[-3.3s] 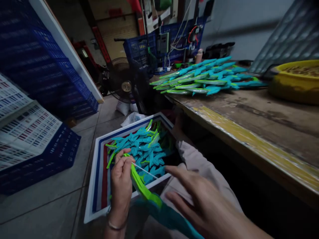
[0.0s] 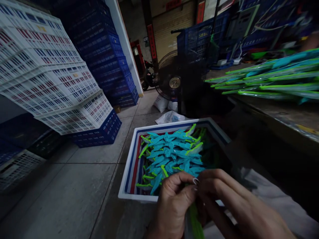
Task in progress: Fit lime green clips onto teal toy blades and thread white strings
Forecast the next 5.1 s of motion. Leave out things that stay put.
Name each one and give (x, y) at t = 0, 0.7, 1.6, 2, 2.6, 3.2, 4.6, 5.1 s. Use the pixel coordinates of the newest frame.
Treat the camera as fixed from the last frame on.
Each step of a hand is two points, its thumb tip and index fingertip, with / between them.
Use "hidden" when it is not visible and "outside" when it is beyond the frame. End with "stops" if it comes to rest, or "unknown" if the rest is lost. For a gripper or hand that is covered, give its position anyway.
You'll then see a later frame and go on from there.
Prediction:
teal toy bow with lime green blades: (195, 224) outside (198, 224) (197, 224) (195, 233) (192, 229) (193, 238) outside
white string: (195, 181) hidden hidden hidden (198, 202) (199, 202) (197, 204) (198, 212)
left hand: (201, 185)/(196, 185) (207, 192)/(206, 195) (200, 190)/(199, 190) (198, 190)/(198, 196) (200, 201)/(193, 198) (199, 200)/(187, 196) (198, 201)/(195, 208) (199, 205)/(195, 212)

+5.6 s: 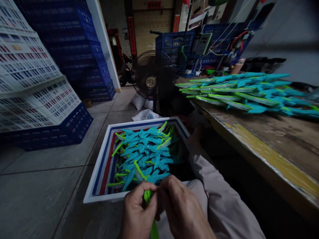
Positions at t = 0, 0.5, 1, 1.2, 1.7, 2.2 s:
white string: (160, 201) (160, 207) (162, 209) hidden hidden hidden
right hand: (165, 188)/(163, 200) (164, 190)/(164, 201) (165, 190)/(163, 205) (163, 194)/(161, 207) (163, 190)/(160, 202) (163, 191)/(161, 201)

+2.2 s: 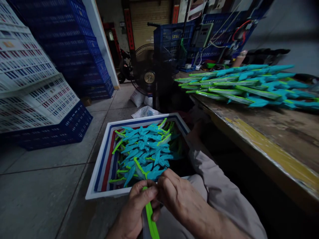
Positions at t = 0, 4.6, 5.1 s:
teal toy bow with lime green blades: hidden outside (181, 207)
left hand: (156, 189)/(155, 189) outside (210, 215)/(199, 192)

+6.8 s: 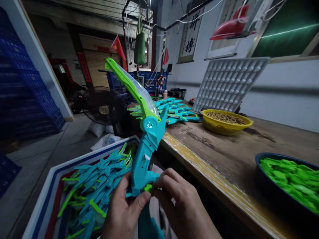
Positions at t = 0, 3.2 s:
teal toy bow with lime green blades: (141, 186) outside
small lime green clip: (148, 188) outside
left hand: (150, 187)/(143, 172) (156, 222)/outside
right hand: (155, 185)/(154, 195) (157, 233)/outside

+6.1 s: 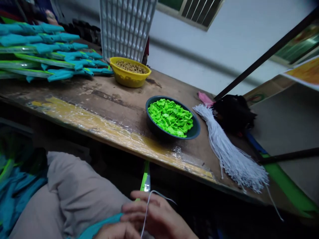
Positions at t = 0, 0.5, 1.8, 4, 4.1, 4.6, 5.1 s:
white string: (149, 202) (183, 199) (156, 189) outside hidden hidden hidden
right hand: (147, 211)/(134, 199) (188, 165)/(179, 158) (162, 190)/(158, 200) unknown

